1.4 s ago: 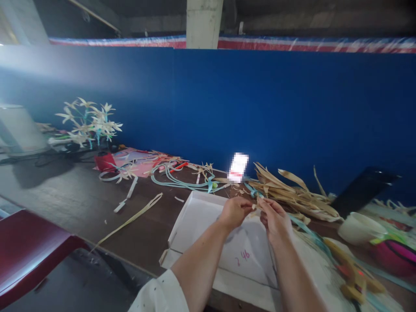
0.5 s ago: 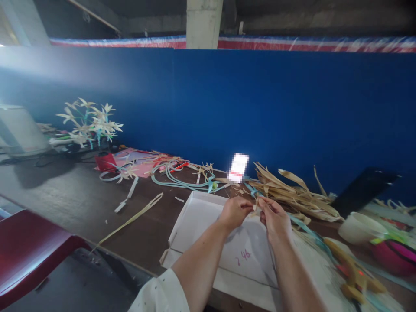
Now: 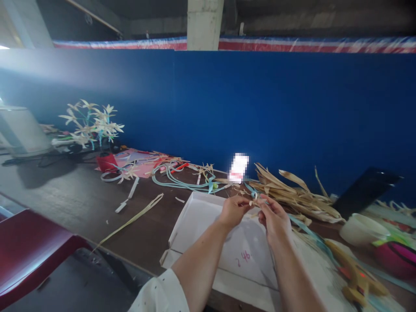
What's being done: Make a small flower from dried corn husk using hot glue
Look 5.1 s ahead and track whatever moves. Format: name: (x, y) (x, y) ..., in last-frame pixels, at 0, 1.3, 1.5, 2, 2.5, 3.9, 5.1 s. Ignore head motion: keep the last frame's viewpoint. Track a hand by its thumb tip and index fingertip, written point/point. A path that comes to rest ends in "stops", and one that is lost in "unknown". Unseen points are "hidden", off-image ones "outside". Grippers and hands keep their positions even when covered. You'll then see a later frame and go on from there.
small corn husk flower: (255, 204) (255, 200) (252, 198) (253, 196) (253, 195) (253, 197) (241, 190)
left hand: (254, 205)/(254, 205) (253, 203)/(252, 202) (251, 201)/(251, 200) (250, 199)/(250, 198) (253, 199)/(251, 197) (255, 201)/(252, 200) (244, 191)/(241, 191)
right hand: (258, 198)/(261, 195) (263, 196)/(262, 198) (254, 201)/(254, 201) (248, 202)/(248, 203) (250, 201)/(250, 203) (252, 201)/(252, 201) (257, 212)/(257, 213)

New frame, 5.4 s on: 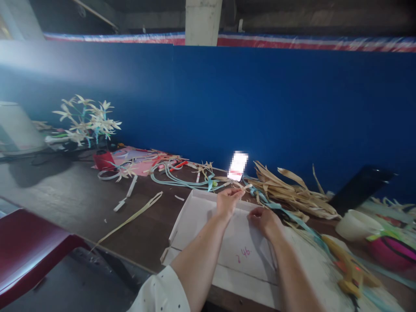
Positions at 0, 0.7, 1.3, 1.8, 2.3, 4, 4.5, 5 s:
small corn husk flower: (242, 188) (243, 189) (248, 192) (255, 198) (256, 198) (250, 196) (245, 192) (244, 190)
yellow hot glue gun: (345, 262) (345, 262) (345, 262) (345, 262) (345, 262) (345, 262) (345, 262) (355, 230)
small corn husk petal: (250, 216) (252, 214) (264, 196) (268, 196) (268, 197) hidden hidden hidden
left hand: (246, 191)/(243, 191) (246, 192)/(243, 191) (250, 195)/(246, 195) (255, 199)/(251, 198) (254, 201)/(251, 198) (251, 198)/(249, 200) (247, 194)/(246, 198) (247, 192)/(244, 195)
right hand: (251, 215)/(251, 215) (251, 213)/(251, 213) (262, 197)/(263, 197) stops

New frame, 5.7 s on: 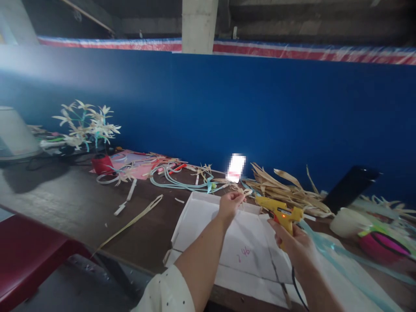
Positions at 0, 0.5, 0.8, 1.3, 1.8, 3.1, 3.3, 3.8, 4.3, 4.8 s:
right hand: (269, 220)/(276, 232) (265, 219)/(271, 231) (261, 217)/(267, 230) (261, 217)/(268, 231) (263, 216)/(264, 226) (262, 216)/(266, 228) (263, 217)/(265, 227) (263, 218)/(265, 228) (262, 218)/(266, 229) (262, 218)/(268, 231)

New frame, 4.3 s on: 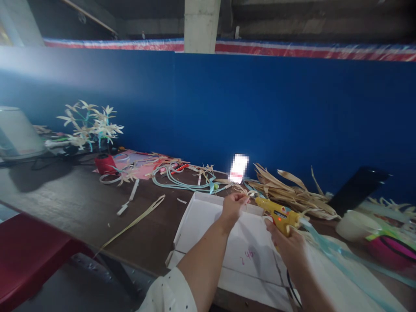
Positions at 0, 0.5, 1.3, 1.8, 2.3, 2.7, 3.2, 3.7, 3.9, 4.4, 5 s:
yellow hot glue gun: (280, 214) (280, 214) (300, 219) (330, 255) stops
right hand: (266, 220)/(271, 231) (267, 220)/(272, 234) (284, 222)/(284, 224) (330, 253)/(330, 250) (289, 209)/(291, 206) (254, 191)/(251, 194) (254, 197)/(253, 197) (257, 198)/(256, 198) stops

